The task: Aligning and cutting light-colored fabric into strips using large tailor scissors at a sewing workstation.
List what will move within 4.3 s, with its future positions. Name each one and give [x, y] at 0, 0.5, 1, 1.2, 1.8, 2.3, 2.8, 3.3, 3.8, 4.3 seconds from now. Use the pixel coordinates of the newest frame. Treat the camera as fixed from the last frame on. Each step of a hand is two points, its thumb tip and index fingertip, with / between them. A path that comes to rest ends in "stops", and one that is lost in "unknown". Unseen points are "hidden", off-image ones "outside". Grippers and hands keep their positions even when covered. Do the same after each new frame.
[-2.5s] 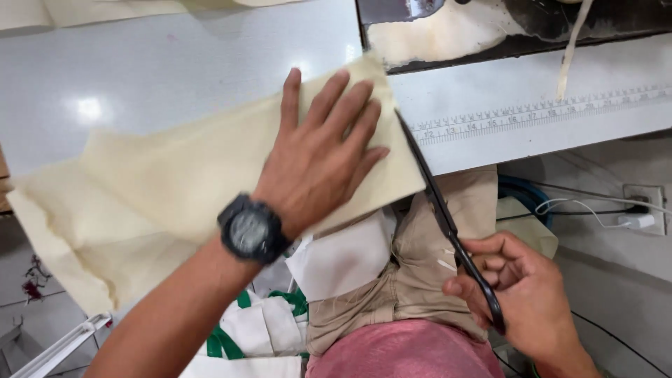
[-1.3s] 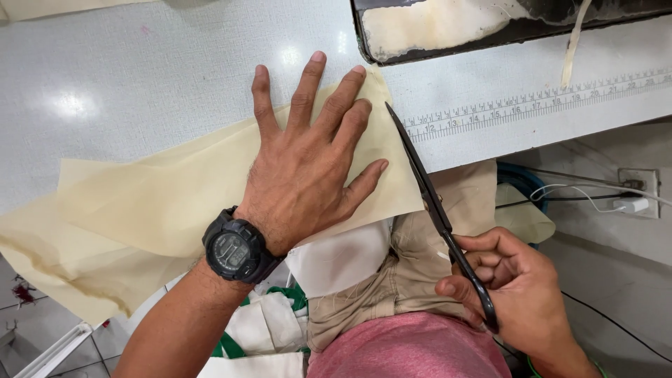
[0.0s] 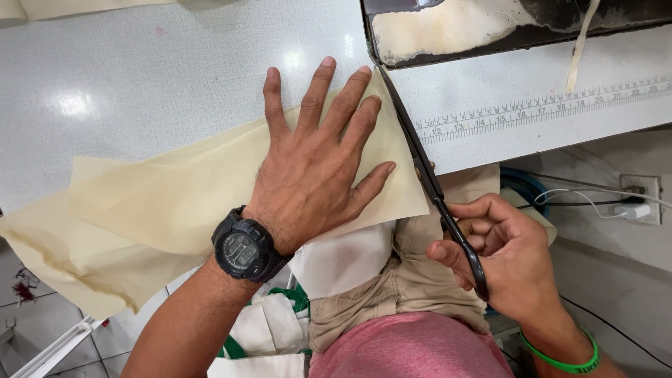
large black tailor scissors: [433, 189] [434, 186] [435, 170] [466, 163] [642, 28] [635, 26] stops
cream fabric piece with stained edge: [210, 194] [209, 193] [218, 194] [222, 189] [220, 110] [261, 106] [291, 130] [333, 113] [294, 108] [249, 88]
left hand: [392, 164]/[374, 103] [392, 163]/[372, 102] [395, 166]/[372, 109] [393, 164]/[367, 109] [391, 73]/[341, 13] [416, 82]/[401, 35] [211, 121]/[144, 80] [336, 103]/[306, 38] [163, 129]/[37, 46] [13, 122]/outside
right hand: [432, 248]/[450, 221] [432, 244]/[450, 217] [436, 235]/[453, 205] [464, 212]/[475, 191] [625, 80]/[650, 49] [494, 175]/[516, 123] [466, 135]/[472, 111] [521, 80]/[508, 64] [441, 102]/[468, 44] [450, 76]/[470, 23]

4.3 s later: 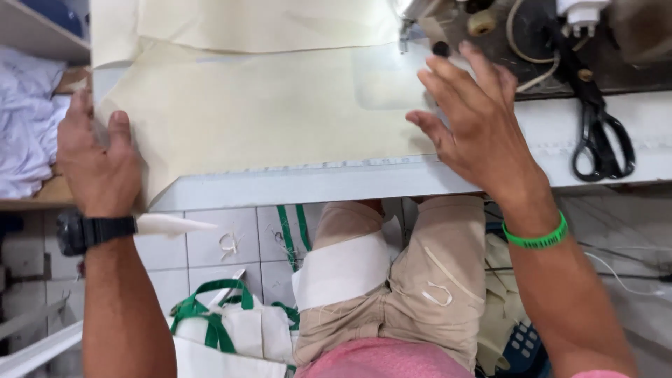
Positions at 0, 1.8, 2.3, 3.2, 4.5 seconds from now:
cream fabric piece with stained edge: [262, 110] [290, 138] [305, 139] [264, 143] [289, 112]
left hand: [118, 117]/[82, 90] [317, 67]/[319, 23] [393, 54]/[388, 48] [384, 78]/[384, 72] [395, 80]/[412, 73]
right hand: [411, 115]/[423, 78] [412, 94]/[440, 111] [418, 126]/[440, 115] [420, 147]/[421, 138] [422, 150]/[421, 141]

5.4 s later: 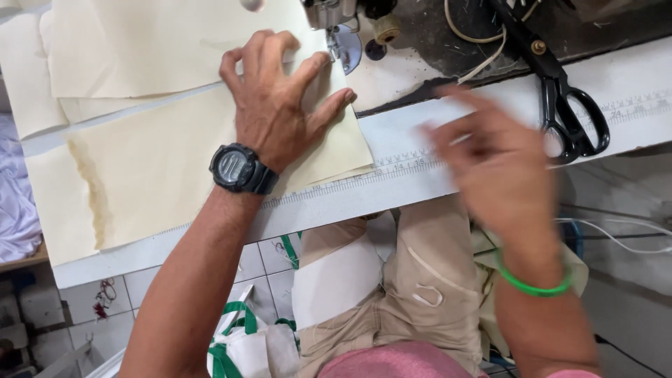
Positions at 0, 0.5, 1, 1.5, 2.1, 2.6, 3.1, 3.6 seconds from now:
cream fabric piece with stained edge: [194, 163] [197, 159] [196, 155] [198, 155] [198, 152] [201, 151] [192, 143] [179, 133]
left hand: [352, 92]/[320, 69] [358, 89]/[330, 61] [359, 94]/[329, 63] [356, 167]/[354, 158] [350, 158]/[350, 155] [356, 168]/[357, 167] [347, 142]/[335, 120] [341, 120]/[329, 102]

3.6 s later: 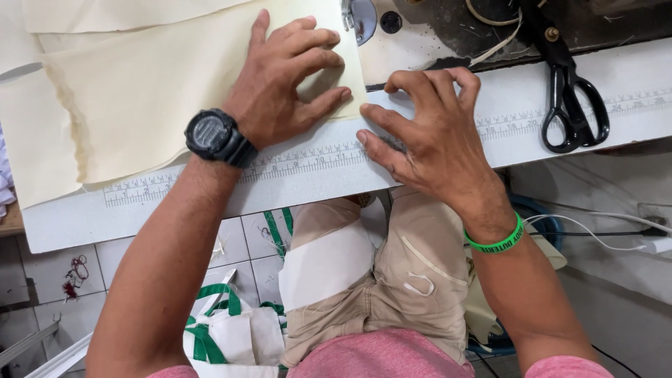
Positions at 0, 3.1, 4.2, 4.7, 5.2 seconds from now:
left hand: [348, 94]/[337, 74] outside [260, 278]/[263, 272] [282, 283]/[284, 274] [449, 352]/[442, 262]

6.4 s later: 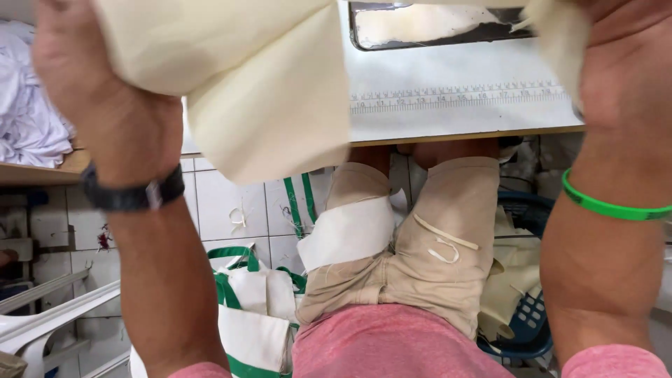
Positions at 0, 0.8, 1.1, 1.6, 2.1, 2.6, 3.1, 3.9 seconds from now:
large black tailor scissors: [621, 105] [621, 105] [607, 80] [578, 30] [414, 119] [585, 7] [661, 47] [661, 47]
cream fabric piece with seam: [262, 68] [377, 19] [395, 41] [380, 48] [395, 54] [339, 55] [321, 35] [274, 59]
left hand: outside [315, 78]/[326, 69] [332, 104]/[340, 82] [362, 109]/[367, 66] [387, 133]/[404, 80] [322, 94]/[333, 27] unknown
right hand: outside [512, 34]/[506, 50] unknown

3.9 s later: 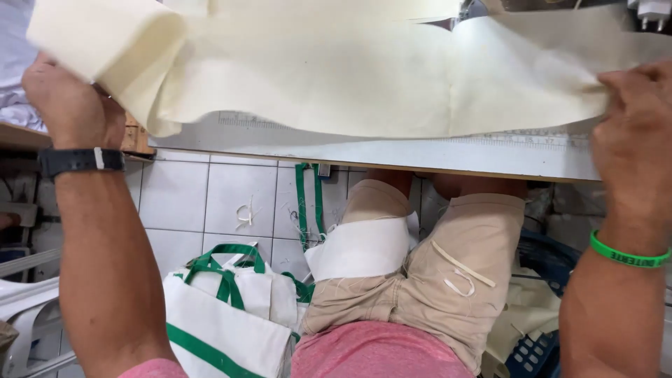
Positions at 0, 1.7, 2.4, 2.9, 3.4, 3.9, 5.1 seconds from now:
large black tailor scissors: outside outside outside outside outside outside [486, 228]
cream fabric piece with seam: [336, 79] [414, 84] [168, 44] [174, 9] [329, 75] [307, 101] [340, 105]
left hand: [87, 45]/[87, 32] [400, 81]/[384, 76] outside [358, 19]/[361, 20] [467, 102]/[474, 85] [449, 116]/[453, 82] [444, 149]/[459, 146]
right hand: [624, 88]/[605, 76] [573, 78]/[589, 109] [572, 122]/[602, 101] outside outside [648, 222]/outside [465, 300]/[485, 273]

